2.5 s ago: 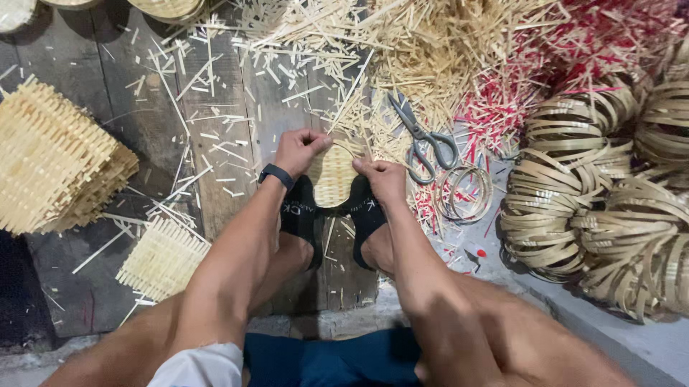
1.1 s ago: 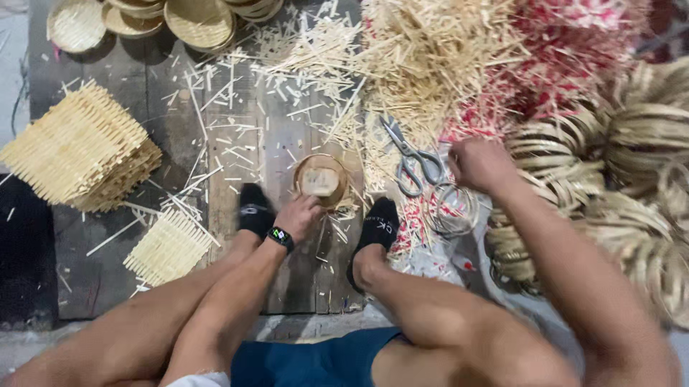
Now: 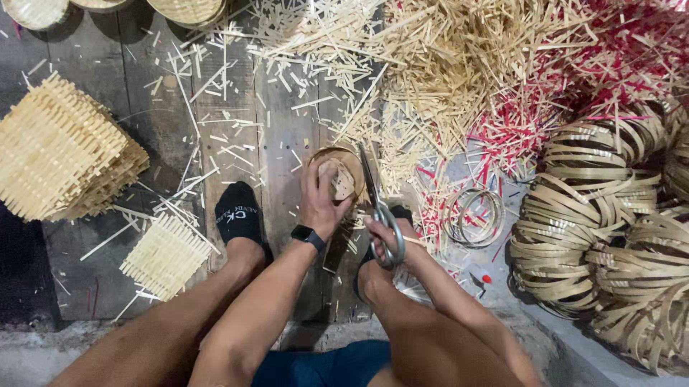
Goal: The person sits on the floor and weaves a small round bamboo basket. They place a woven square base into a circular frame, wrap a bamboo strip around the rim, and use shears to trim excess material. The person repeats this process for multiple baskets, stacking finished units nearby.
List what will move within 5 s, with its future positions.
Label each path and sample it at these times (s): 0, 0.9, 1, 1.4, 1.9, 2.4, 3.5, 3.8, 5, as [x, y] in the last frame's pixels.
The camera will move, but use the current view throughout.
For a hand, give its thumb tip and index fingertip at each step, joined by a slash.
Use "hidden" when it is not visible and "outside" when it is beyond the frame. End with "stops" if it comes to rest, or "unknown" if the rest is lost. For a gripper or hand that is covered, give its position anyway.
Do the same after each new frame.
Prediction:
metal shears: [379, 210] [402, 173] [396, 172] [394, 173] [392, 171] [398, 172] [403, 170] [401, 170] [415, 156]
round wooden mold with block handle: [338, 178] [345, 180] [347, 181] [351, 181] [349, 181] [349, 179] [348, 181] [347, 184] [352, 197]
small round bamboo basket: [336, 177] [345, 181] [345, 180] [345, 179] [343, 178] [345, 176] [344, 179] [344, 182] [349, 194]
left hand: [351, 200]/[335, 167] [357, 192]/[335, 159] [354, 192]/[333, 157] [346, 193]/[343, 162] [352, 199]/[358, 169] [351, 208]/[365, 182] [343, 206]/[352, 164] [337, 205]/[359, 170] [344, 170]/[338, 166]
right hand: [367, 220]/[376, 236] [416, 189]/[432, 176] [408, 192]/[428, 175] [407, 191]/[425, 174] [410, 184]/[423, 173] [410, 187]/[425, 174] [414, 186]/[434, 173] [420, 177]/[432, 172] [371, 177]/[374, 177]

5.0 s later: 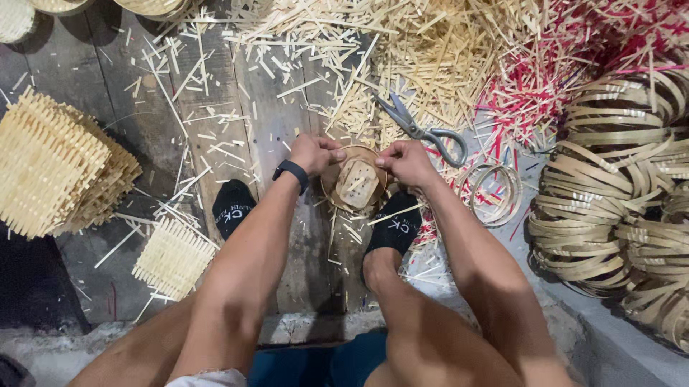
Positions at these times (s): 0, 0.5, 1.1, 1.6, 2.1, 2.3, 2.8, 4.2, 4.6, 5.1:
round wooden mold with block handle: [356, 182] [357, 167] [367, 169] [374, 169] [398, 173] [402, 177] [367, 163] [352, 157] hidden hidden
small round bamboo basket: [354, 178] [354, 169] [354, 165] [355, 162] [291, 127] [161, 2] outside stops
woven bamboo basket base: hidden hidden hidden [48, 160] [48, 160] [48, 160] [48, 160] outside [334, 172] [322, 177]
left hand: [346, 154]/[340, 150] [331, 174]/[338, 173] [339, 178]/[340, 167] [348, 152]/[353, 146] [273, 115]/[271, 112] [175, 44]/[202, 48] [347, 149]/[340, 142] outside [315, 169]/[308, 163] [320, 197]/[317, 188]
right hand: [375, 160]/[378, 159] [380, 176]/[382, 182] [398, 160]/[386, 173] [366, 178]/[379, 168] [407, 174]/[395, 169] [409, 176]/[398, 175] [393, 147]/[372, 149] [406, 153]/[397, 156] [372, 164]/[377, 155] [367, 168]/[370, 158]

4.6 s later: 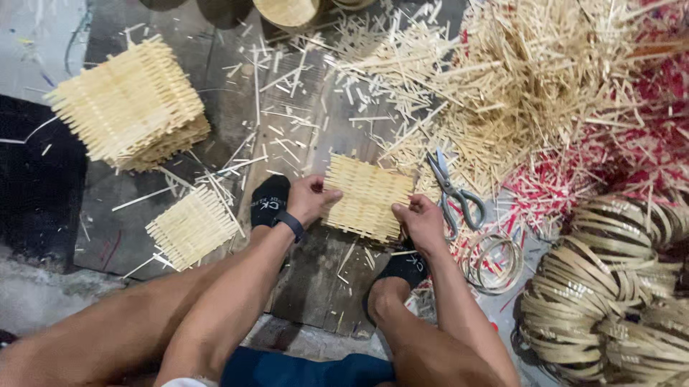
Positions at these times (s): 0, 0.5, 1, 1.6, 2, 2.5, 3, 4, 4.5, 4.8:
bamboo rim hoop: hidden hidden hidden [497, 250] [419, 231] [453, 285] [398, 270] [373, 213] [373, 192] [367, 191]
left hand: [342, 192]/[336, 185] [340, 218]/[337, 210] [334, 227]/[333, 224] [379, 267]/[378, 264] [391, 188]/[399, 196] [429, 283]/[457, 285] [382, 149]/[377, 209] [367, 156]/[358, 168] [346, 170]/[344, 169] [338, 182]/[337, 172]
right hand: [394, 204]/[400, 198] [390, 206]/[394, 198] [397, 211]/[406, 203] [476, 260]/[478, 258] [450, 235]/[471, 207] [462, 242]/[451, 229] [390, 226]/[388, 213] [415, 173]/[411, 199] [409, 192]/[412, 191] [398, 197]/[404, 192]

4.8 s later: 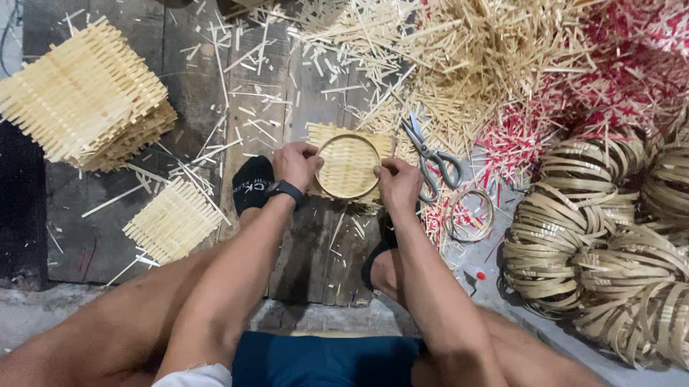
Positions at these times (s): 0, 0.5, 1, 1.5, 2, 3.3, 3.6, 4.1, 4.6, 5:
metal shears: [426, 154] [426, 154] [426, 154] [426, 154] [426, 154] [426, 154] [426, 154] [418, 157] [426, 172] [413, 184]
round wooden mold with block handle: hidden hidden [348, 203] [348, 203] hidden hidden hidden [344, 157] [344, 174] [356, 170]
left hand: [318, 160]/[315, 151] [316, 157]/[311, 149] [321, 148]/[318, 141] [321, 149]/[316, 145] [350, 138]/[350, 136] [323, 147]/[321, 143] [328, 143]/[320, 122] [337, 180]/[341, 178] [363, 186]/[348, 159] [362, 194]/[372, 170]
right hand: [378, 168]/[384, 162] [377, 165]/[382, 160] [379, 162]/[384, 159] [379, 158]/[385, 154] [339, 195]/[337, 208] [346, 132]/[351, 133] [456, 104]/[460, 107] [436, 193]/[442, 182] [427, 201]/[431, 194] [415, 199]/[435, 185]

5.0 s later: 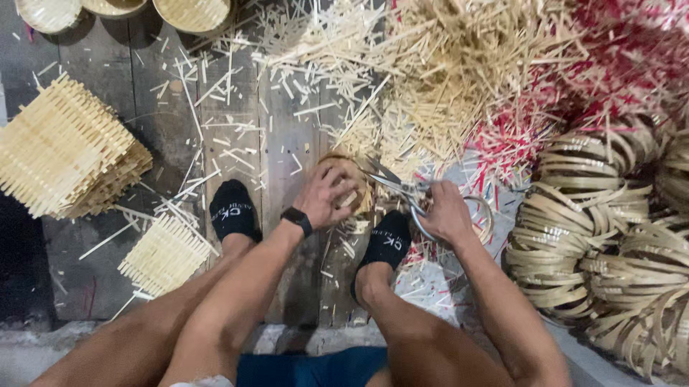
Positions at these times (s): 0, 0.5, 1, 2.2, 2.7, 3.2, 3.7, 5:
metal shears: [406, 192] [400, 182] [393, 178] [401, 184] [396, 178] [395, 176] [392, 172] [400, 177]
left hand: [352, 209]/[359, 184] [348, 207]/[342, 168] [351, 205]/[340, 169] [331, 207]/[348, 176] [347, 204]/[325, 166] [347, 209]/[343, 167] [351, 206]/[336, 168] [347, 216]/[351, 184]
right hand: [409, 208]/[430, 192] [410, 189]/[423, 181] [406, 191]/[423, 179] [412, 199]/[426, 185] [412, 186]/[422, 179] [405, 191]/[425, 182] [404, 189]/[422, 173] [414, 187]/[425, 177]

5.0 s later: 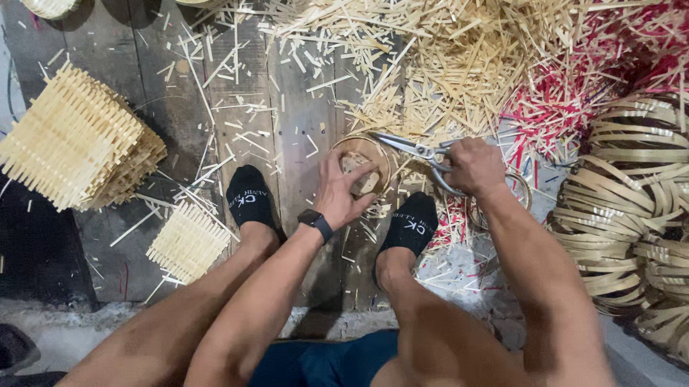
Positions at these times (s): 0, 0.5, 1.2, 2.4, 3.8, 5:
metal shears: [426, 154] [428, 161] [441, 137] stops
round wooden mold with block handle: [358, 171] [364, 175] [368, 183] [359, 166] [408, 177] [357, 156]
woven bamboo basket base: [360, 167] [364, 170] [368, 177] [360, 168] [307, 132] outside
left hand: [369, 197]/[372, 163] [362, 204]/[374, 179] [359, 153]/[360, 145] [342, 176]/[350, 173] [272, 98]/[282, 112] [162, 114]/[115, 93]
right hand: [442, 163]/[454, 153] [440, 170]/[451, 162] [435, 165]/[462, 145] [384, 180]/[387, 184] [421, 183]/[408, 178] [401, 171]/[396, 171]

